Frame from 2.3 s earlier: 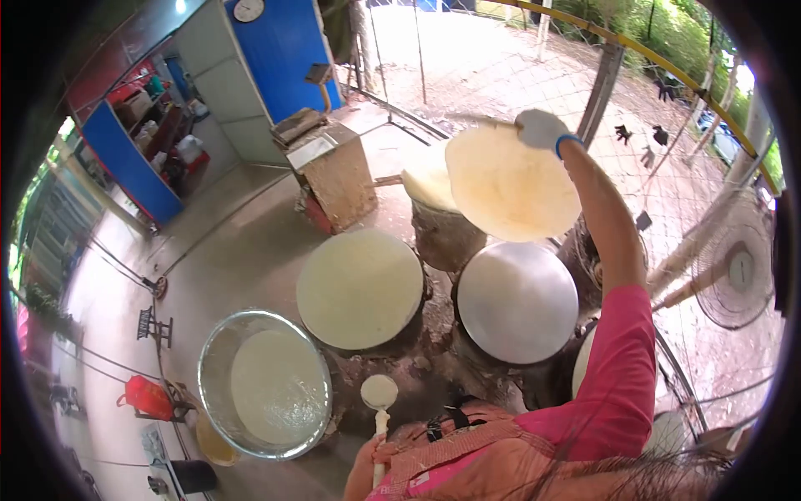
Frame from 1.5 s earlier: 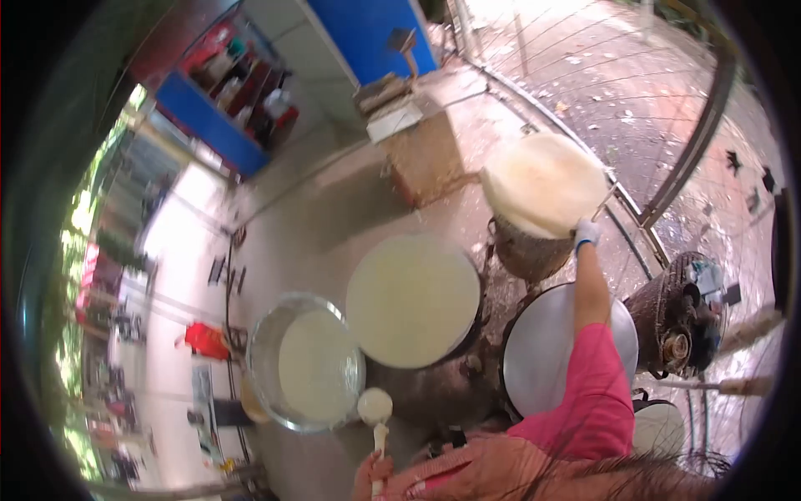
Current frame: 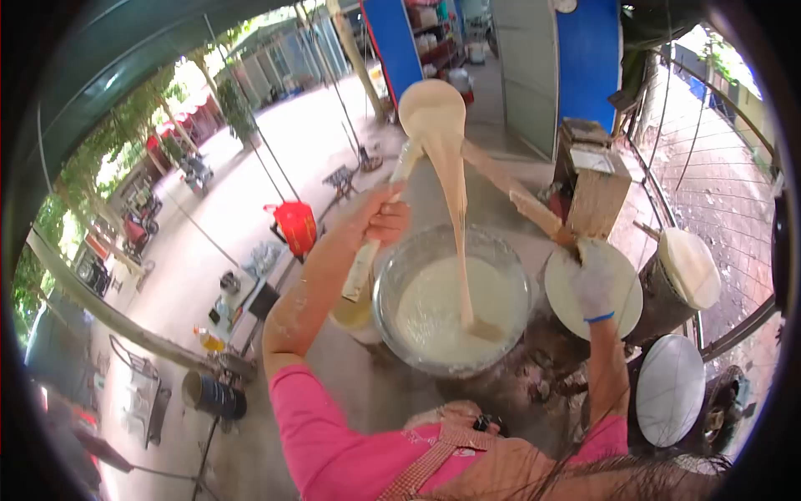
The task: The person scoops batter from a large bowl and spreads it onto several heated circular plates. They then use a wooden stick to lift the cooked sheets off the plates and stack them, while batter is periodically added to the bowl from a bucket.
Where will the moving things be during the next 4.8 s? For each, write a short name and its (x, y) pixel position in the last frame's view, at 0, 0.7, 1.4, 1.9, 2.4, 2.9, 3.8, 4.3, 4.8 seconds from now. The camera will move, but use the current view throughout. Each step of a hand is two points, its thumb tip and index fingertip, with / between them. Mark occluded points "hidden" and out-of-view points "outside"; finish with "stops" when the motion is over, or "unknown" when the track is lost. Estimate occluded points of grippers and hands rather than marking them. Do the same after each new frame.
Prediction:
long-handled ladle: (407, 163) (466, 251) (697, 384) (705, 356) (640, 356) (641, 350) (613, 377) (588, 386) (576, 387)
flat wooden stick: (516, 192) (535, 309) (679, 460) (684, 422) (682, 420) (685, 390) (696, 384) (679, 381) (666, 396)
left hand: (401, 185)/(398, 194) (450, 288)/(437, 299) (678, 400)/(676, 397) (686, 368)/(701, 353) (620, 365)/(638, 351) (622, 364)/(633, 345) (595, 387)/(587, 390) (571, 402)/(563, 402) (557, 408)/(555, 410)
right hand: (565, 255)/(577, 242) (552, 371)/(556, 366) (646, 500)/(649, 499) (665, 449)/(665, 450) (668, 428)/(665, 429) (670, 424)/(669, 423) (687, 425)/(684, 423) (680, 426)/(676, 425) (677, 432)/(674, 426)

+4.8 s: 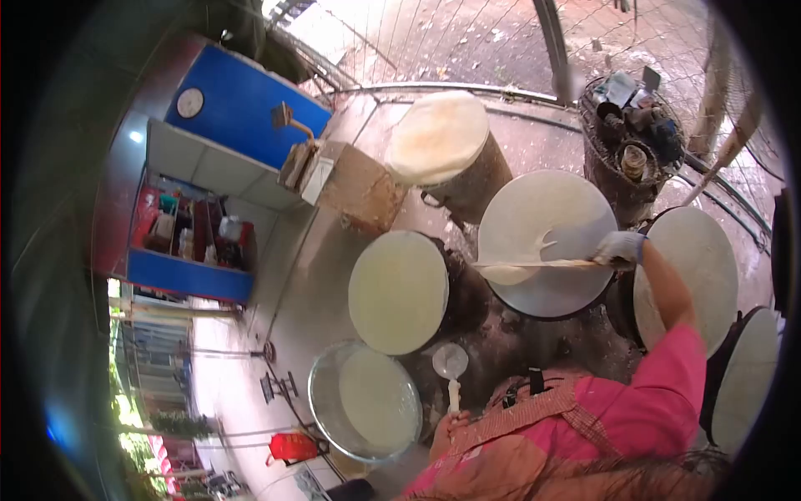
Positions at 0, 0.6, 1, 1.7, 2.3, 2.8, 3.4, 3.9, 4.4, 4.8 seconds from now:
long-handled ladle: (453, 387) (440, 396) (420, 411) (413, 428) (432, 414) (471, 400) (443, 399) (454, 364) (525, 297) (499, 369)
flat wooden stick: (544, 264) (610, 310) (512, 322) (552, 306) (583, 306) (602, 236) (563, 290) (577, 280) (563, 308) (552, 335)
left hand: (457, 416)/(456, 421) (438, 425)/(433, 429) (413, 434)/(406, 439) (409, 451)/(403, 458) (424, 442)/(418, 447) (456, 433)/(457, 433) (437, 421)/(429, 427) (449, 378)/(441, 386) (534, 307)/(528, 313) (488, 380)/(476, 393)
right hand: (601, 261)/(592, 257) (669, 340)/(664, 330) (529, 368)/(535, 365) (550, 353)/(556, 346) (587, 349)/(589, 344) (612, 280)/(615, 277) (573, 337)/(574, 330) (606, 318)/(611, 317) (577, 353)/(583, 353) (562, 403)/(573, 394)

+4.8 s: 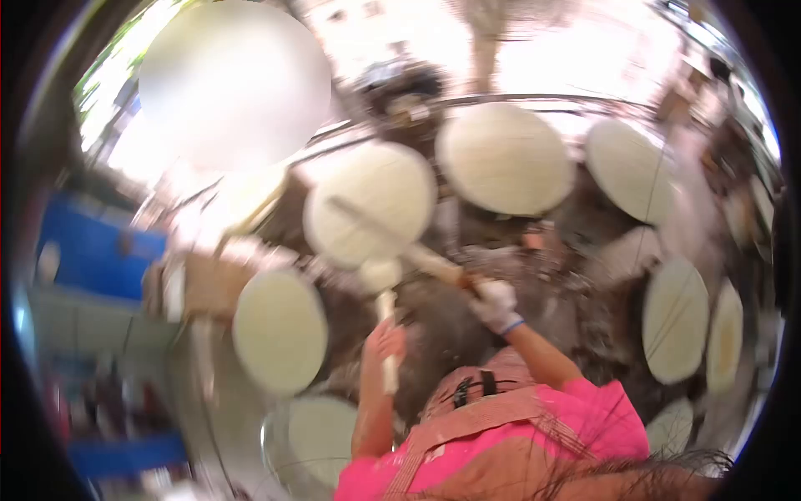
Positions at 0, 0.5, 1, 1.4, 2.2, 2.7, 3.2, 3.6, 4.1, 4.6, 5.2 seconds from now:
long-handled ladle: (386, 303) (495, 317) (550, 290) (551, 307) (618, 313) (601, 320) (489, 341) (471, 346) (366, 486) (375, 479) hidden
flat wooden stick: (407, 248) (575, 228) (648, 263) (713, 251) (733, 393) (710, 321) (579, 255) (517, 249) (353, 409) (383, 459) outside
thin round cooked sheet: (676, 319) (676, 319) (676, 319) (694, 303) (722, 339) stops
left hand: (386, 322)/(384, 338) (482, 331)/(476, 346) (533, 303)/(521, 310) (537, 318)/(525, 321) (611, 318)/(603, 327) (594, 337)/(589, 351) (491, 360)/(489, 372) (475, 360)/(481, 373) (399, 491)/(399, 490) (377, 478)/(383, 484) unknown
right hand: (467, 293)/(470, 279) (594, 287)/(599, 283) (650, 322)/(657, 323) (716, 312)/(717, 311) (724, 379)/(718, 379) (710, 316)/(711, 316) (612, 308)/(619, 300) (583, 284)/(580, 281) (401, 381)/(401, 369) (409, 448)/(410, 435) outside/(244, 492)

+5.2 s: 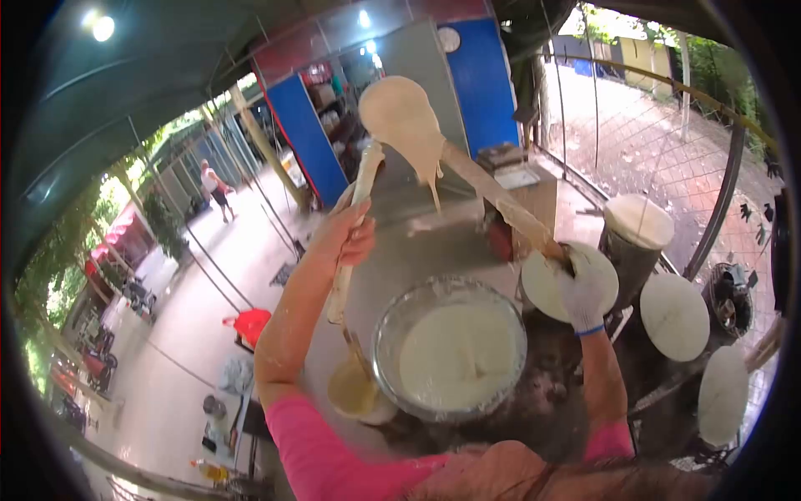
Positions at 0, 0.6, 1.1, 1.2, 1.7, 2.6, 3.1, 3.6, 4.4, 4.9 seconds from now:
long-handled ladle: (372, 163) (547, 276) outside hidden hidden hidden hidden hidden outside outside
flat wooden stick: (501, 200) (590, 347) outside hidden hidden hidden hidden hidden hidden hidden
left hand: (372, 203)/(371, 221) (527, 312)/(510, 324) outside unknown
right hand: (549, 270)/(561, 255) (591, 413)/(594, 408) outside unknown

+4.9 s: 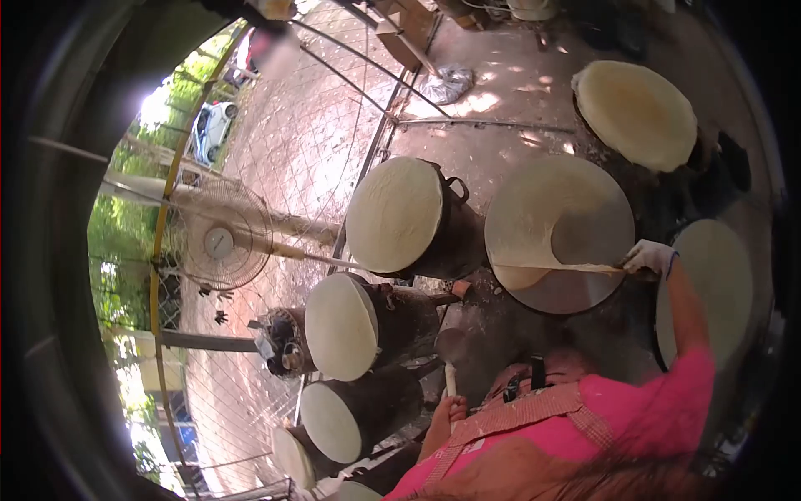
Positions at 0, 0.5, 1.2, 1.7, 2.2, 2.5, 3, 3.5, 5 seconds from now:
long-handled ladle: (451, 373) (438, 380) (411, 398) (424, 400) (439, 386) (458, 378) (453, 388) (435, 369) (440, 369)
flat wooden stick: (563, 267) (619, 314) (566, 330) (530, 322) (587, 316) (602, 310) (581, 282) (634, 240) (489, 294)
left hand: (457, 399)/(458, 405) (439, 408)/(438, 414) (401, 425)/(397, 431) (419, 420)/(411, 428) (436, 408)/(425, 414) (452, 400)/(440, 406) (443, 408)/(436, 415) (428, 390)/(422, 399) (440, 381)/(435, 398)
right hand: (622, 263)/(617, 260) (668, 343)/(666, 338) (550, 379)/(557, 373) (545, 358)/(553, 351) (586, 357)/(590, 353) (605, 335)/(611, 329) (590, 314)/(595, 307) (620, 305)/(623, 299) (525, 352)/(532, 336)

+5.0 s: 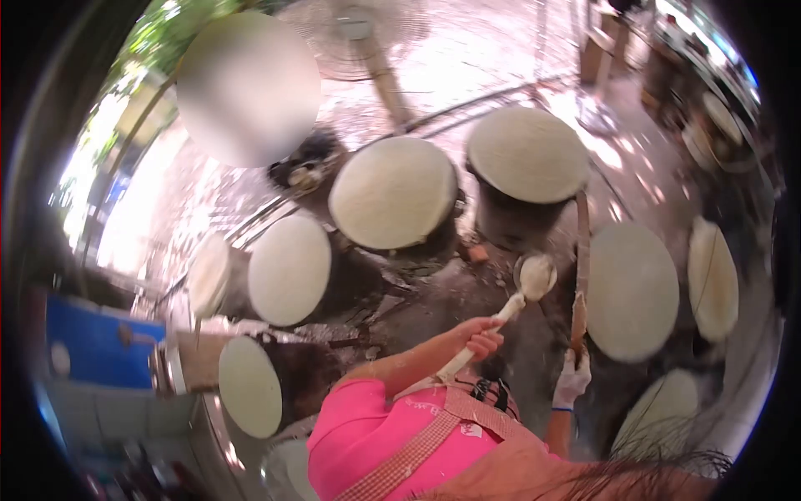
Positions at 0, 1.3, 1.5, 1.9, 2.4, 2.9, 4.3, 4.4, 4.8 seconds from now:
long-handled ladle: (512, 307) (355, 353) (349, 369) (345, 386) (337, 387) (337, 391) (332, 396) (328, 412) (318, 431)
flat wooden stick: (581, 282) (421, 186) (440, 164) (455, 192) (442, 210) (382, 225) (244, 167) (213, 204) (128, 264)
thin round cooked sheet: (393, 193) (393, 193) (393, 193) (388, 192) (393, 190) (375, 196) (346, 137) (312, 159) (190, 260)
left hand: (498, 318)/(483, 331) (357, 372)/(360, 369) (351, 386)/(348, 401) (348, 405)/(351, 394) (342, 403)/(344, 394) (343, 407)/(343, 398) (344, 407)/(350, 422) (341, 421)/(346, 435) (332, 436)/(338, 443)
right hand: (568, 349)/(580, 342) (428, 244)/(424, 239) (421, 240)/(420, 233) (418, 240)/(421, 232) (404, 244)/(409, 234) (396, 249)/(395, 234) (260, 125)/(262, 123) (221, 170)/(223, 167) (140, 258)/(144, 251)

